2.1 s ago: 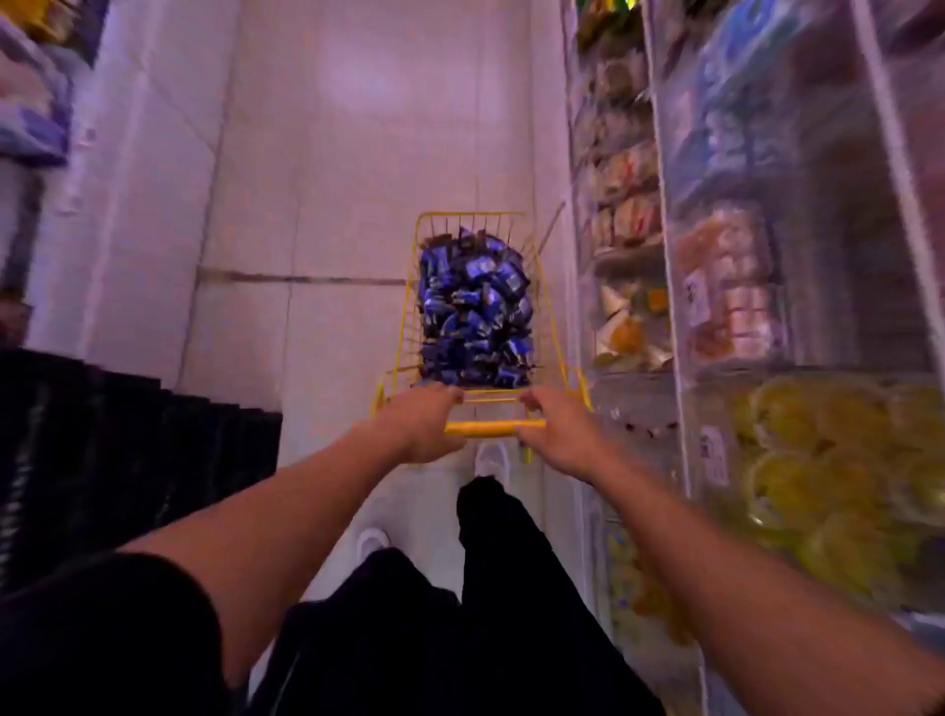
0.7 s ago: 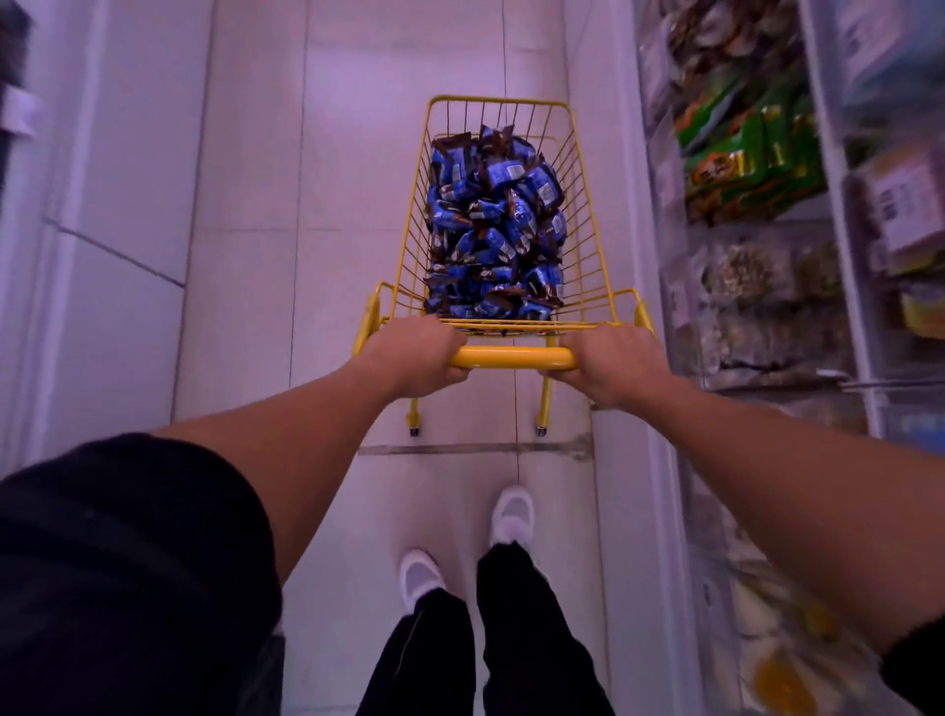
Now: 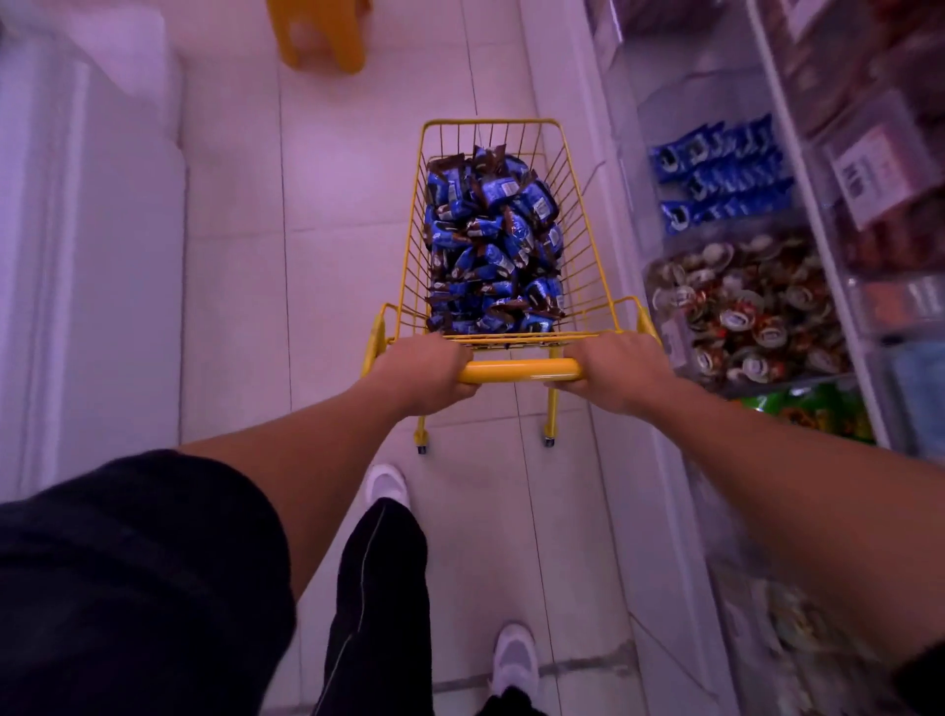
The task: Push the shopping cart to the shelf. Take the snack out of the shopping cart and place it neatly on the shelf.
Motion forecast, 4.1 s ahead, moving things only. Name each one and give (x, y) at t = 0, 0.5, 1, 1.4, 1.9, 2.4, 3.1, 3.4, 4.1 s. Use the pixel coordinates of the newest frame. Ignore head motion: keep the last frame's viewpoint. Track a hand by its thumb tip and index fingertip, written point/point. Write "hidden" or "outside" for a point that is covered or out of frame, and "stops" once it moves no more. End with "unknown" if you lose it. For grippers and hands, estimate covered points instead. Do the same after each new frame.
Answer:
yellow wire shopping cart: (498, 263) (483, 71) outside outside (518, 11) (494, 20) (513, 18) (505, 42) (512, 41)
left hand: (476, 383)/(461, 376) (461, 138)/(446, 135) outside outside outside outside outside outside outside
right hand: (545, 383)/(574, 374) (526, 143)/(551, 139) (538, 6)/(551, 6) outside outside outside outside outside outside

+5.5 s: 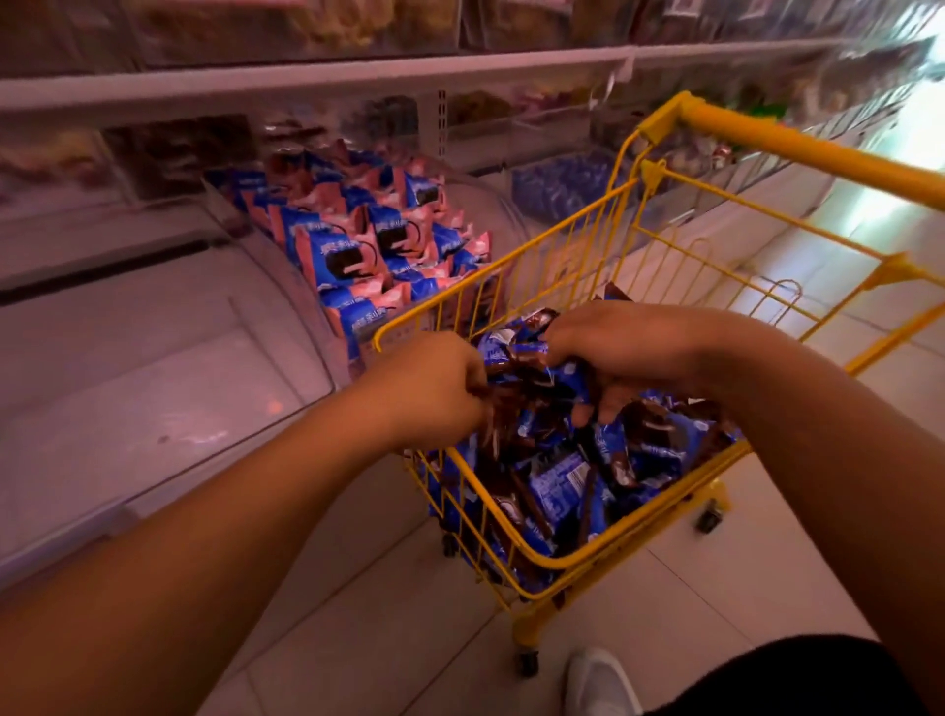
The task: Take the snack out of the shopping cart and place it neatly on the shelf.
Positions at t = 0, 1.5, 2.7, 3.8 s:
bunch of blue-brown cookie packets: (517, 366) (452, 349) (500, 312) (425, 291)
left hand: (491, 408)/(471, 404) (461, 328)/(448, 313) (449, 304)/(465, 288) (394, 242)/(422, 251)
right hand: (541, 353)/(538, 367) (509, 439)/(510, 406) (555, 308)/(516, 302) (443, 281)/(422, 272)

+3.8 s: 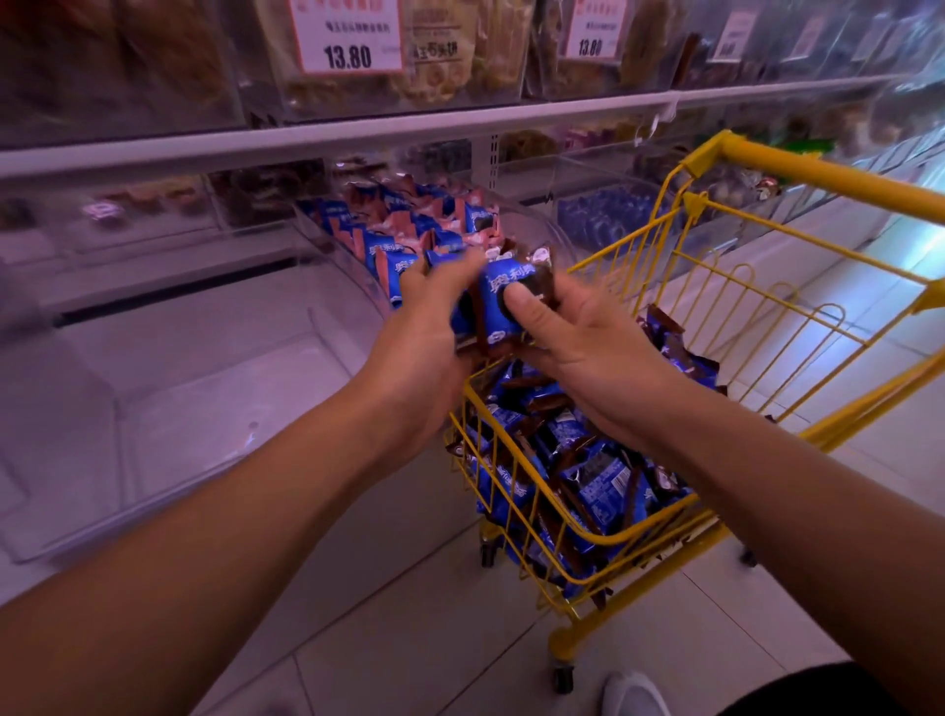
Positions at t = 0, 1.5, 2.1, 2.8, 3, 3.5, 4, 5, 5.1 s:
bunch of blue-brown cookie packets: (495, 298) (169, 383) (164, 381) stops
bunch of blue-brown cookie packets: hidden hidden hidden hidden hidden (554, 375) (576, 372) (611, 365) (609, 365)
left hand: (471, 257)/(489, 267) outside (112, 297)/(134, 310) (501, 436)/(496, 420) (503, 432)/(507, 424) (497, 331)/(528, 327) (549, 329)/(557, 325) (562, 360)/(586, 341) (583, 348)/(604, 347)
right hand: (509, 291)/(489, 285) (145, 416)/(135, 352) (238, 309)/(286, 300) (589, 523)/(569, 448) (608, 478)/(598, 440) (627, 415)/(636, 397) (622, 471)/(600, 413) (640, 383)/(639, 342) (616, 370)/(618, 326)

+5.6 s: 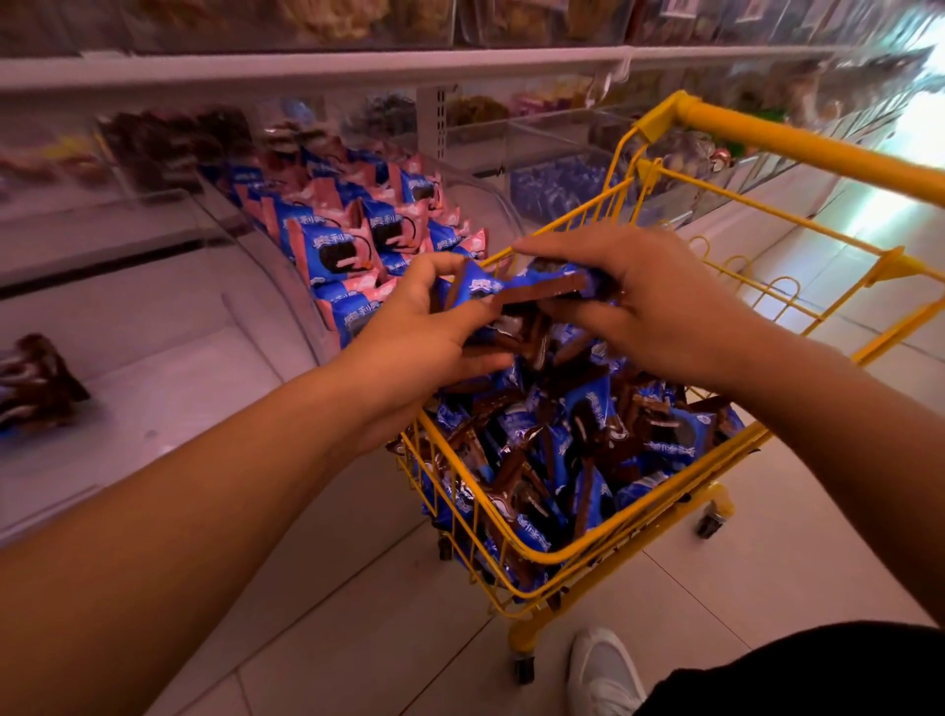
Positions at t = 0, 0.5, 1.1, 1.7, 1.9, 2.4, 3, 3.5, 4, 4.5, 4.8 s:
bunch of blue-brown cookie packets: (517, 303) (507, 296) (504, 288) (417, 273) (326, 298) outside (8, 449) (29, 445) (50, 441) stops
left hand: (501, 299)/(490, 270) (459, 261)/(481, 266) (548, 332)/(462, 263) (393, 335)/(355, 191) (269, 352)/(230, 172) outside outside (22, 249)/(43, 292) (545, 484)/(531, 430) (542, 476)/(531, 432) (514, 395)/(521, 344)
right hand: (546, 299)/(518, 238) (532, 316)/(535, 226) (548, 262)/(544, 238) (442, 350)/(418, 238) (321, 394)/(294, 264) outside outside (223, 242)/(337, 264) (613, 511)/(549, 416) (630, 485)/(570, 449) (594, 478)/(558, 450)

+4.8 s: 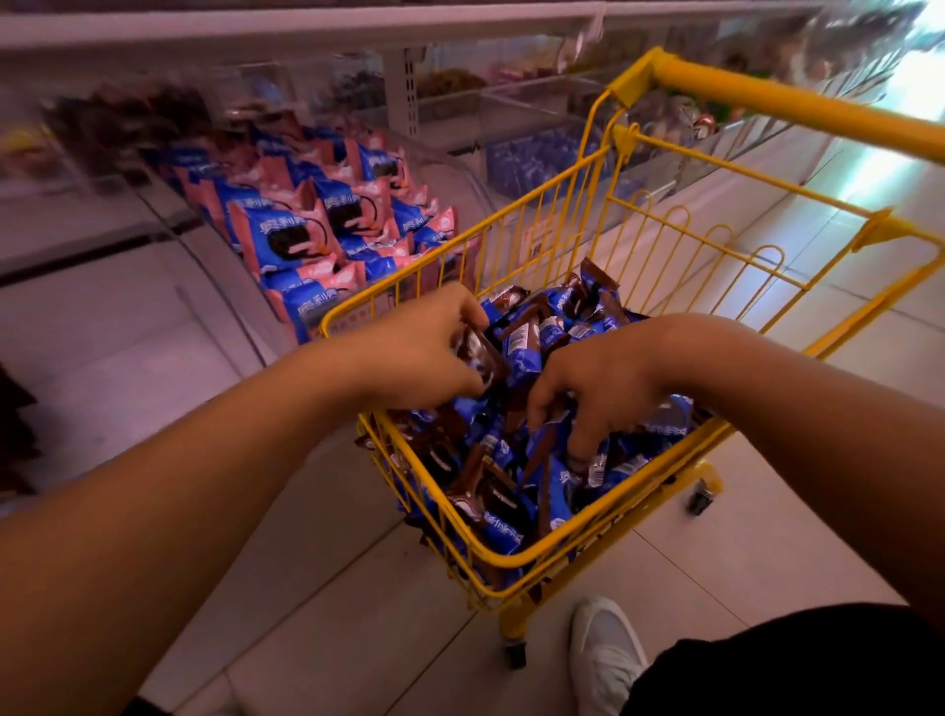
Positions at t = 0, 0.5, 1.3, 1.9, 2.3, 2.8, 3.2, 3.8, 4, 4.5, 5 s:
bunch of blue-brown cookie packets: (484, 359) (506, 340) (516, 306) (485, 280) (479, 274) (477, 297) (458, 293) (429, 298) (309, 289) outside (3, 518)
left hand: (482, 383)/(489, 329) (458, 345)/(460, 312) (476, 317)/(474, 289) (466, 305)/(445, 263) (456, 295)/(439, 238) (491, 343)/(452, 246) (476, 352)/(427, 222) (411, 374)/(380, 215) (271, 396)/(181, 190) outside outside
right hand: (570, 467)/(534, 437) (543, 338)/(539, 347) (574, 302)/(526, 249) (538, 263)/(508, 245) (539, 302)/(532, 262) (501, 301)/(500, 215) (471, 317)/(492, 194) (420, 378)/(394, 254) (263, 399)/(232, 260) outside outside

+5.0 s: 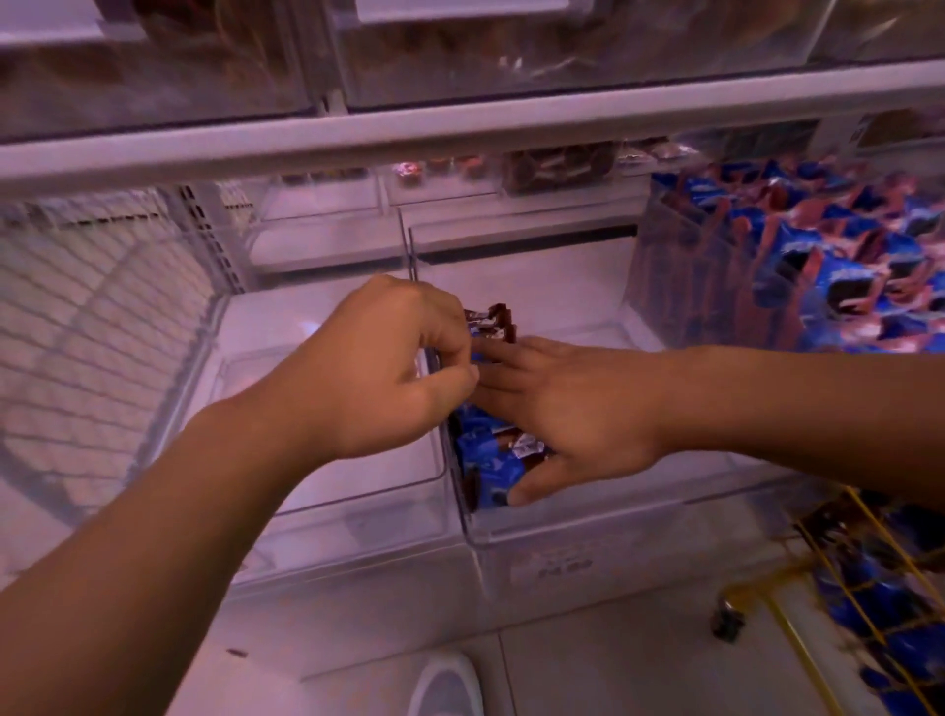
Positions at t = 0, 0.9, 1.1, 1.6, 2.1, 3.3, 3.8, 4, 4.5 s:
bunch of blue-brown cookie packets: (499, 455) (498, 430) stops
bunch of blue-brown cookie packets: hidden hidden hidden hidden outside outside outside outside (794, 319)
left hand: (473, 376)/(462, 398) outside outside outside/(938, 561) outside outside outside outside (805, 362)/(742, 261)
right hand: (500, 489)/(451, 376) outside outside outside outside outside outside outside (911, 389)/(823, 212)

